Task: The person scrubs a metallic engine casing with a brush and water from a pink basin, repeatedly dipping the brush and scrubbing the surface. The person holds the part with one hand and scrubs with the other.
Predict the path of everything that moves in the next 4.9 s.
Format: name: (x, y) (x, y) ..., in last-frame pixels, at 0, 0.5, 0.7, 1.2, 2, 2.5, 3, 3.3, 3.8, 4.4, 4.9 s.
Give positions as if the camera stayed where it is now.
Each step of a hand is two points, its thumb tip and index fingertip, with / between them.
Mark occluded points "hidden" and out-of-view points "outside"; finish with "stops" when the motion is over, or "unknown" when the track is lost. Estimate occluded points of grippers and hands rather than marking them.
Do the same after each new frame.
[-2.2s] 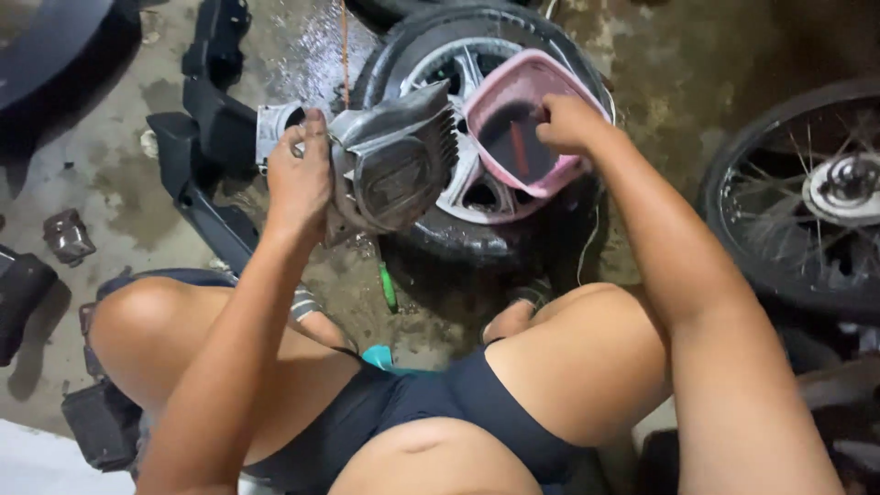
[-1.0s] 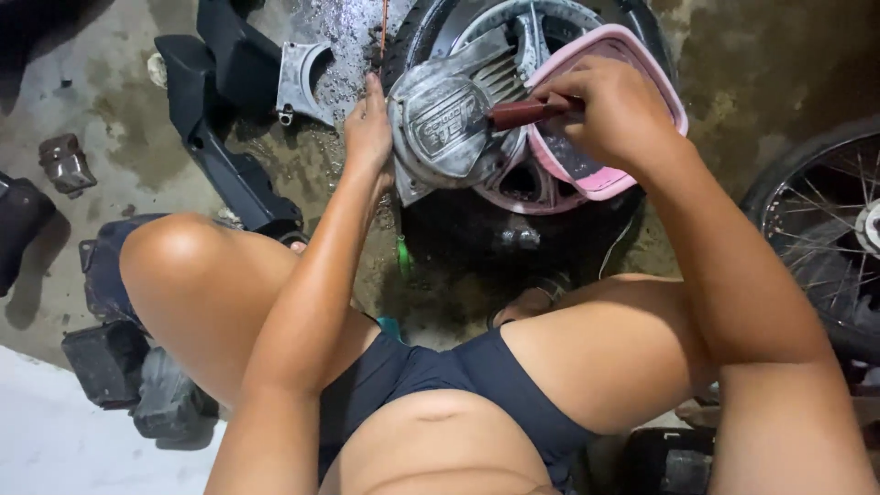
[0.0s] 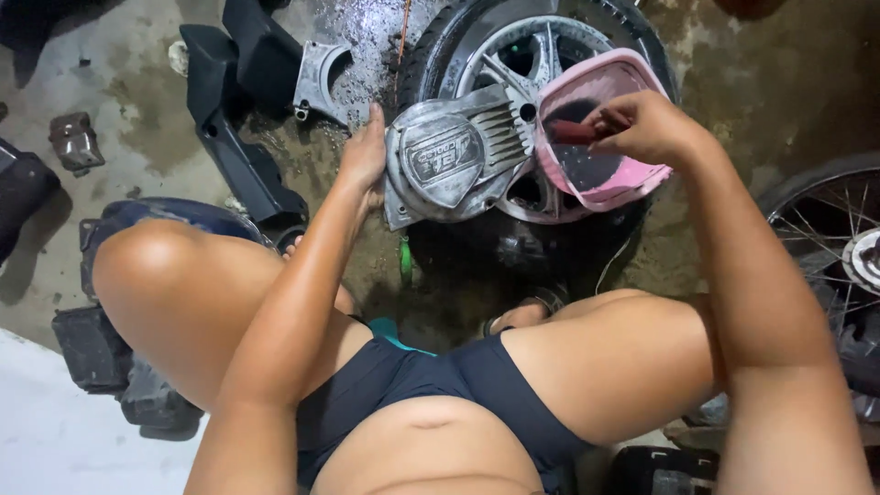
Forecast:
silver finned engine casing: (451, 155) (462, 171) (464, 172) (458, 172) (455, 178) (426, 199) (420, 201) (421, 200) (429, 197) (424, 193) (433, 206)
reddish-brown scrubbing strip: (575, 132) (577, 116) (606, 128) (582, 157) (572, 118) (576, 166) (560, 168) (553, 192) (509, 221) (502, 212) (495, 205)
left hand: (381, 105)/(386, 129) (396, 112)/(396, 134) (402, 111)/(401, 135) (390, 106)/(392, 126) (383, 117)/(387, 135) (375, 146)/(385, 179) (367, 151)/(367, 174) (378, 152)/(365, 163) (405, 160)/(380, 156) (415, 181)/(382, 157) (413, 193)/(387, 187)
right hand: (594, 150)/(585, 132) (625, 131)/(604, 110) (622, 137)/(621, 138) (586, 175)/(583, 162) (610, 130)/(596, 120) (597, 163)/(602, 153) (559, 158)/(547, 154) (540, 186)/(550, 168) (512, 229)/(505, 219) (476, 230)/(464, 223) (476, 237)/(462, 226)

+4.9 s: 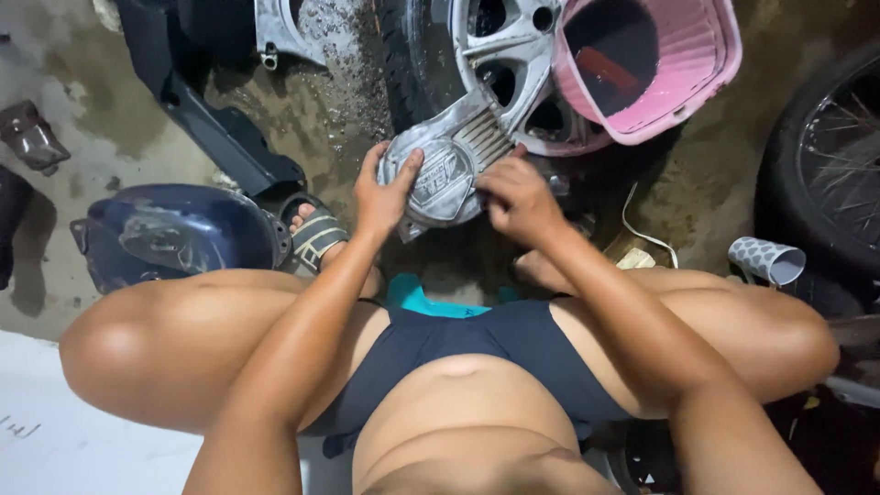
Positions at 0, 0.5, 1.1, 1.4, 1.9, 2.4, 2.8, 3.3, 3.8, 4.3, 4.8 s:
silver finned engine casing: (444, 165) (447, 165) (450, 170) (453, 170) (457, 164) (466, 152) (462, 149) (457, 165) stops
reddish-brown scrubbing strip: (514, 154) (532, 144) (534, 147) (537, 148) (544, 135) (563, 129) (555, 135) (544, 142) (536, 138) (526, 154) (522, 152)
left hand: (420, 156)/(388, 149) (416, 154)/(388, 150) (460, 188)/(394, 131) (453, 236)/(456, 140) (461, 216)/(463, 137) (478, 213)/(470, 121) (477, 216)/(475, 116) (462, 221)/(472, 131) stops
right hand: (496, 193)/(479, 184) (509, 187)/(492, 172) (513, 184)/(496, 173) (512, 182)/(497, 175) (513, 170)/(501, 169) (526, 163)/(513, 159) (521, 172)/(507, 162) (520, 170)/(511, 168) (509, 180)/(500, 177) (505, 193)/(491, 187) (506, 195)/(491, 188)

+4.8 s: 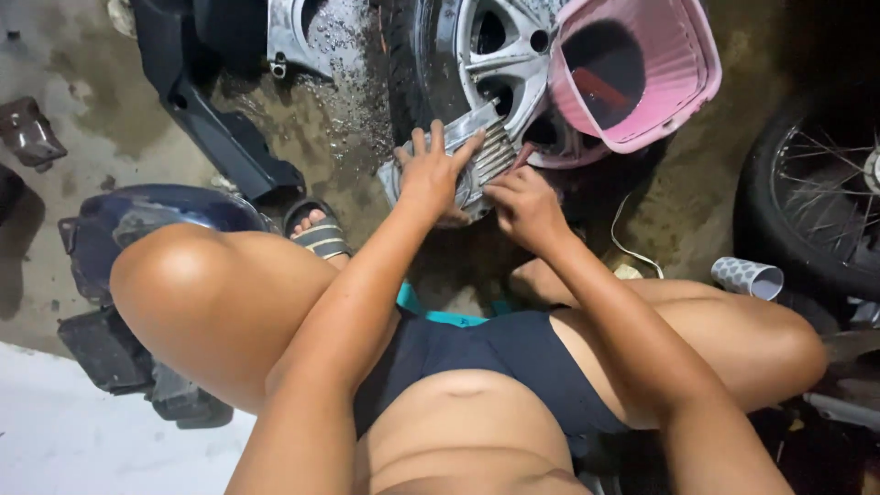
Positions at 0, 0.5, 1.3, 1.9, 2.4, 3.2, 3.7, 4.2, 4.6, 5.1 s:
silver finned engine casing: (457, 165) (454, 166) (453, 168) (455, 165) (454, 171) (475, 173) (466, 172) (460, 170) (454, 165) (455, 164)
reddish-brown scrubbing strip: (521, 158) (518, 162) (525, 154) (533, 142) (536, 151) (517, 152) (529, 153) (537, 158) (520, 157) (526, 156)
right hand: (505, 200)/(490, 192) (498, 201)/(487, 192) (506, 203)/(490, 190) (510, 188)/(498, 183) (509, 197)/(498, 185) (486, 186)/(481, 186) (499, 203)/(490, 185) (525, 185)/(513, 176) (497, 197)/(489, 189) (497, 198)/(489, 186)

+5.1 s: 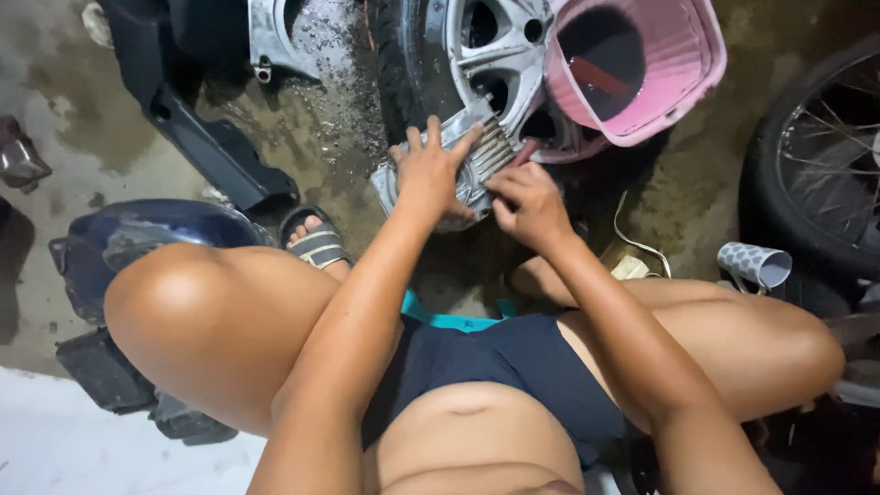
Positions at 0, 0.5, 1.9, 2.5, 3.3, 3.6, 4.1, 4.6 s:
silver finned engine casing: (451, 165) (454, 168) (446, 165) (451, 166) (455, 175) (453, 170) (450, 177) (461, 182)
reddish-brown scrubbing strip: (524, 154) (534, 148) (526, 144) (522, 155) (551, 169) (546, 159) (554, 163) (535, 162)
left hand: (468, 220)/(478, 126) (468, 222)/(476, 131) (467, 225)/(476, 133) (474, 220)/(479, 127) (472, 219)/(478, 126) (469, 220)/(477, 127) (476, 223)/(464, 133) (503, 212)/(455, 135)
right hand: (496, 198)/(488, 187) (507, 196)/(496, 185) (508, 195)/(501, 191) (511, 198)/(501, 195) (564, 174)/(548, 164) (553, 164)/(557, 155) (566, 161)/(575, 170) (526, 170)/(559, 157)

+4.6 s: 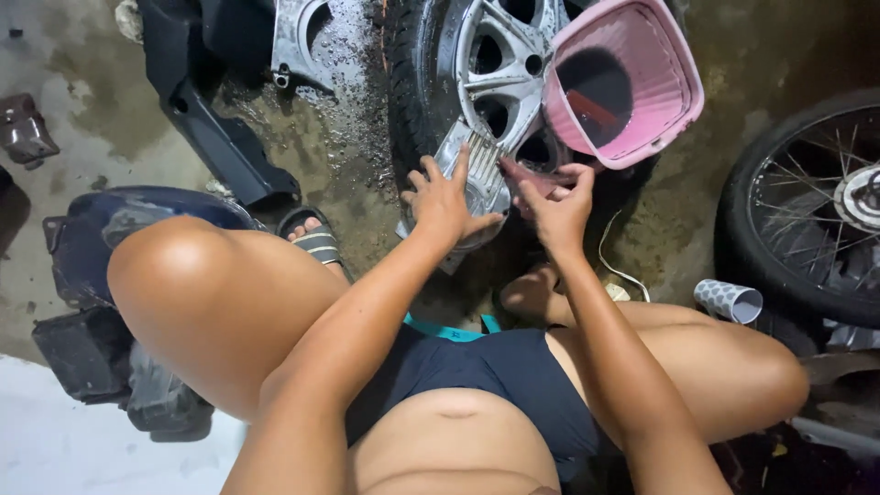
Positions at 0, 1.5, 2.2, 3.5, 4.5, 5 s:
reddish-brown scrubbing strip: (531, 177) (528, 177) (520, 176) (510, 158) hidden hidden
left hand: (499, 219)/(459, 145) (505, 225)/(459, 153) (504, 224)/(461, 153) (497, 228)/(464, 151) (488, 239)/(466, 152) (489, 238)/(467, 151)
right hand: (522, 183)/(553, 174) (528, 178)/(530, 175) (519, 169)/(536, 159) (508, 158)/(514, 137) (491, 186)/(511, 158) (488, 172)/(513, 143)

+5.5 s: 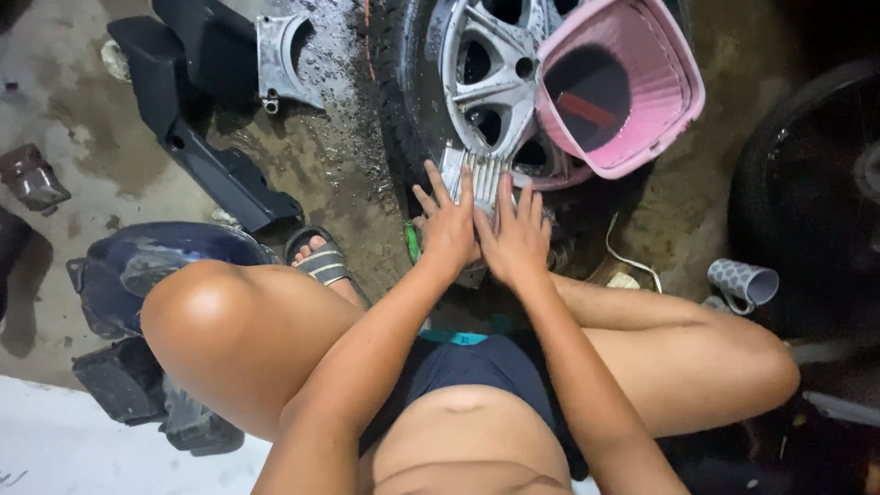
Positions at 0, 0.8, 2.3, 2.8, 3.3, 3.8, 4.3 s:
right hand: (478, 206)/(505, 173) (481, 203)/(506, 171) (480, 178)/(504, 154) (476, 202)/(505, 170) (479, 203)/(506, 173) (483, 182)/(507, 155) (491, 219)/(501, 192)

